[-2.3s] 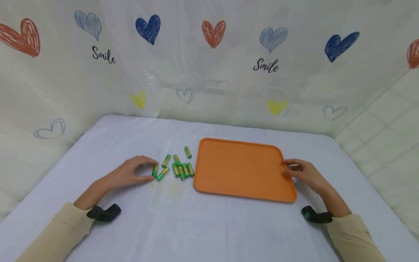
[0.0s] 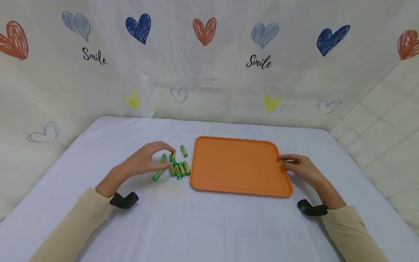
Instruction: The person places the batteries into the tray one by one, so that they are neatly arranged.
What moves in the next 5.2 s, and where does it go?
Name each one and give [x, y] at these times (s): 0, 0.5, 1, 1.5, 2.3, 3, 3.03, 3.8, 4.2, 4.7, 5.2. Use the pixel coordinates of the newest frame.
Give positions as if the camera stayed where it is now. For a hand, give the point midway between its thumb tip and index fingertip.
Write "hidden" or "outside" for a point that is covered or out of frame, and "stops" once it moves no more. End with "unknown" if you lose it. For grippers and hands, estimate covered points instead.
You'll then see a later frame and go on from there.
green and gold battery: [174, 156] [185, 154] [197, 153] [207, 152] [224, 148] [239, 145] [240, 146] [255, 147] [260, 148] [269, 151] [274, 155]
left hand: [178, 160] [189, 158] [202, 156] [212, 155] [229, 151] [244, 148] [245, 148] [261, 150] [266, 150] [274, 153] [281, 159]

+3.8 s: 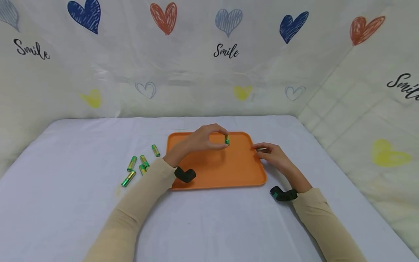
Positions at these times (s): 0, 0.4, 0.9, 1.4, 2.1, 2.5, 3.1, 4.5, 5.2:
green and gold battery: [227, 140] [231, 140] [240, 142] [246, 146] [249, 148] stops
left hand: [233, 142] [238, 142] [246, 144] [253, 149] [256, 152] [258, 150] [259, 149] [257, 147] [250, 141]

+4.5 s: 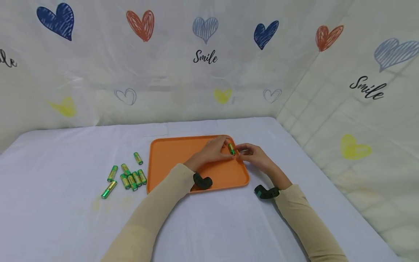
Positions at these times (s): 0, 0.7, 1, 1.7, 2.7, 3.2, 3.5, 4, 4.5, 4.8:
left hand: [239, 148] [231, 143] [229, 143] [224, 145] [190, 147] [168, 151] [155, 150] [146, 155] [143, 158] [143, 158]

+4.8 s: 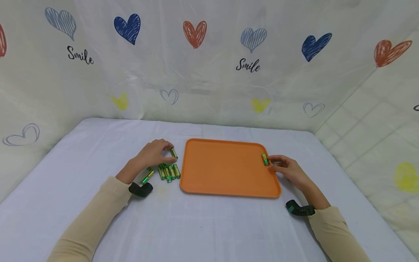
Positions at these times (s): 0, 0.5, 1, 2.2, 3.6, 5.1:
green and gold battery: [174, 153] [173, 150] [179, 147] [206, 145] [231, 151] [255, 156]
left hand: [180, 155] [179, 153] [185, 149] [211, 147] [237, 154] [263, 160]

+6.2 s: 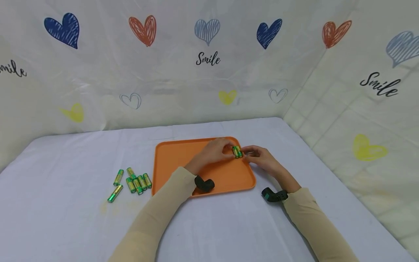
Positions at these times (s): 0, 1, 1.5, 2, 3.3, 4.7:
left hand: [241, 153] [233, 150] [227, 152] [222, 152] [204, 154] [159, 159]

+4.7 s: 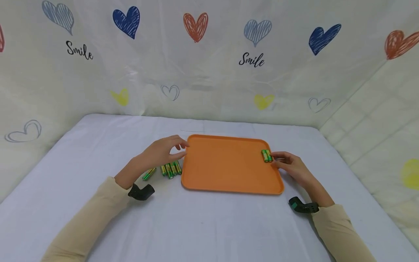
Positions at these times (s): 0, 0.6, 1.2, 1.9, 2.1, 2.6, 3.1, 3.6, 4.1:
green and gold battery: [152, 160] [152, 160] [152, 160] [153, 160] [153, 160] [152, 157] [155, 155] [158, 153] [165, 151]
left hand: [191, 152] [171, 149] [159, 154] [157, 161] [158, 162] [157, 159] [160, 157] [163, 155] [171, 152]

